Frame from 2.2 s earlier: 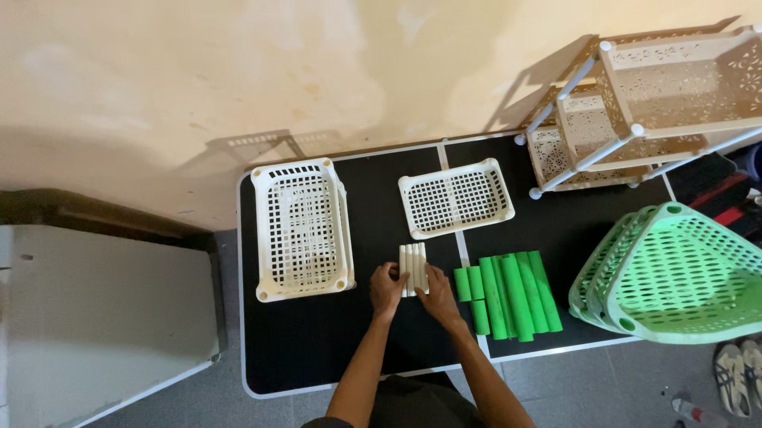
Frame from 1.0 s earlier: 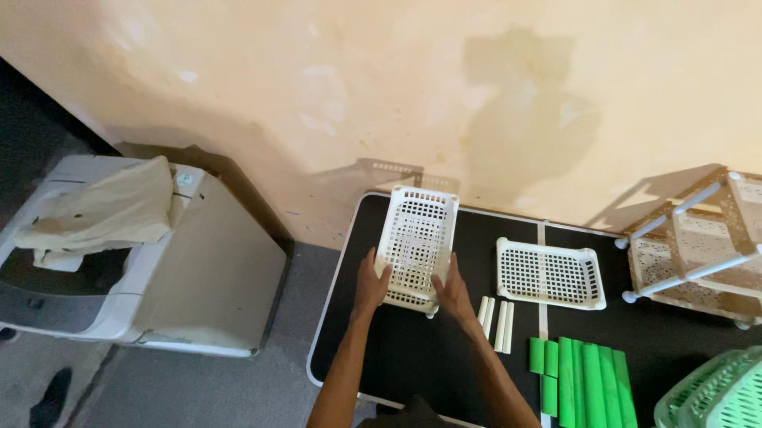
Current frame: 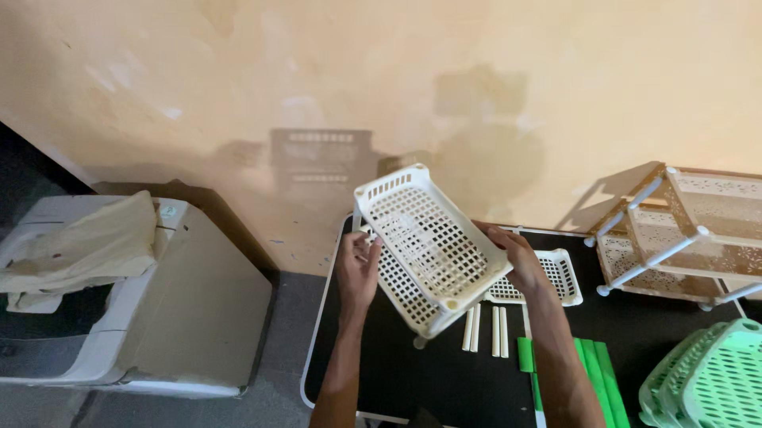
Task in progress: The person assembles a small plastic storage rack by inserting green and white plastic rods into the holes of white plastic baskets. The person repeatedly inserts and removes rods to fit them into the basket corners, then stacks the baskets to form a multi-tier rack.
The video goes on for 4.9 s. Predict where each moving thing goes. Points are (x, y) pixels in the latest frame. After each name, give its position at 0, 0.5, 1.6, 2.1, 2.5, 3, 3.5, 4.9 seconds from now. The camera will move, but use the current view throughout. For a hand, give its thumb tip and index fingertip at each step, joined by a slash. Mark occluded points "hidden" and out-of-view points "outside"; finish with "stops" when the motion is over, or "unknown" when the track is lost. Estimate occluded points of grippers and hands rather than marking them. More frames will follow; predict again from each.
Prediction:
white perforated basket tray: (433, 240) (445, 271) (466, 298) (468, 288) (469, 272) (480, 290) (487, 284) (476, 317)
white basket with rod legs: (412, 283) (406, 314) (395, 316) (395, 296) (400, 279) (410, 276) (408, 258) (389, 325)
left hand: (378, 241)/(367, 235) (399, 257)/(381, 240) (437, 271)/(441, 247) (450, 281)/(441, 266) (450, 292)/(442, 286) (465, 334)/(462, 319) (467, 264)/(468, 246) (448, 275)/(452, 247)
right hand: (490, 234)/(472, 226) (488, 255)/(478, 244) (448, 269)/(447, 251) (460, 275)/(461, 262) (474, 270)/(474, 247) (478, 246)/(481, 240) (473, 267)/(476, 248) (478, 283)/(467, 264)

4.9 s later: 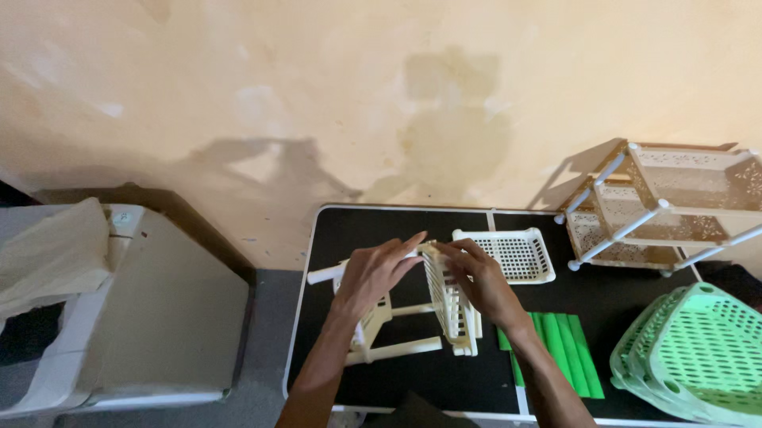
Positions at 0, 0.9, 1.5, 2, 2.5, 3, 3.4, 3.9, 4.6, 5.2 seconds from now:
white perforated basket tray: (448, 297) (457, 268) (455, 269) (458, 283) (454, 288) (450, 278) (448, 270) (450, 269) (452, 258) (448, 268)
white basket with rod legs: (367, 311) (383, 256) (379, 251) (384, 293) (381, 296) (372, 282) (371, 268) (379, 257) (382, 261) (376, 281)
left hand: (418, 258)/(420, 230) (450, 333)/(453, 317) (429, 275)/(419, 257) (434, 257)/(430, 237) (435, 266)/(436, 242) (435, 265)/(416, 253) (428, 277)/(426, 260) (436, 309)/(444, 298) (436, 267)/(433, 240) (435, 259)/(432, 242)
right hand: (447, 264)/(435, 245) (463, 201)/(468, 189) (447, 220)/(449, 209) (438, 257)/(441, 240) (436, 267)/(437, 251) (437, 268)/(440, 252) (446, 257)/(448, 230) (449, 231)/(451, 217) (438, 264)/(440, 241) (441, 259)/(439, 242)

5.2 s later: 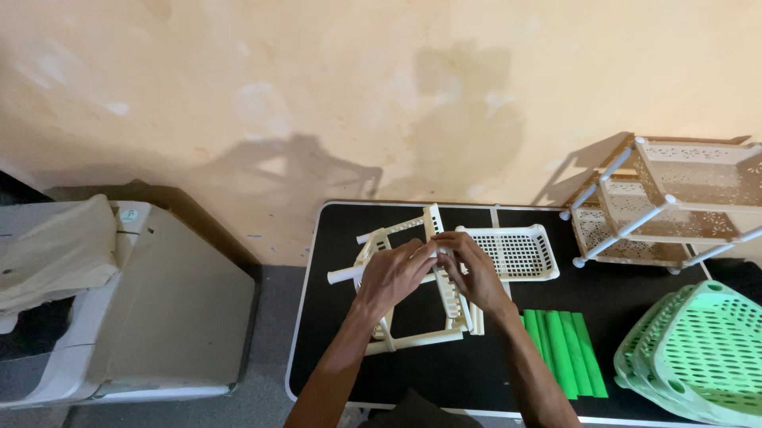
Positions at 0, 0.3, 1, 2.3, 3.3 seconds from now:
white perforated basket tray: (446, 269) (447, 265) (468, 254) (433, 245) (381, 271)
white basket with rod legs: (374, 283) (374, 280) (372, 265) (340, 242) (340, 242)
left hand: (433, 260)/(430, 243) (433, 262)/(428, 248) (364, 247)/(357, 235) (298, 266)/(293, 262) (332, 312)/(336, 285)
right hand: (439, 260)/(436, 243) (444, 261)/(436, 250) (481, 251)/(481, 236) (448, 293)/(450, 267) (450, 295)/(448, 277)

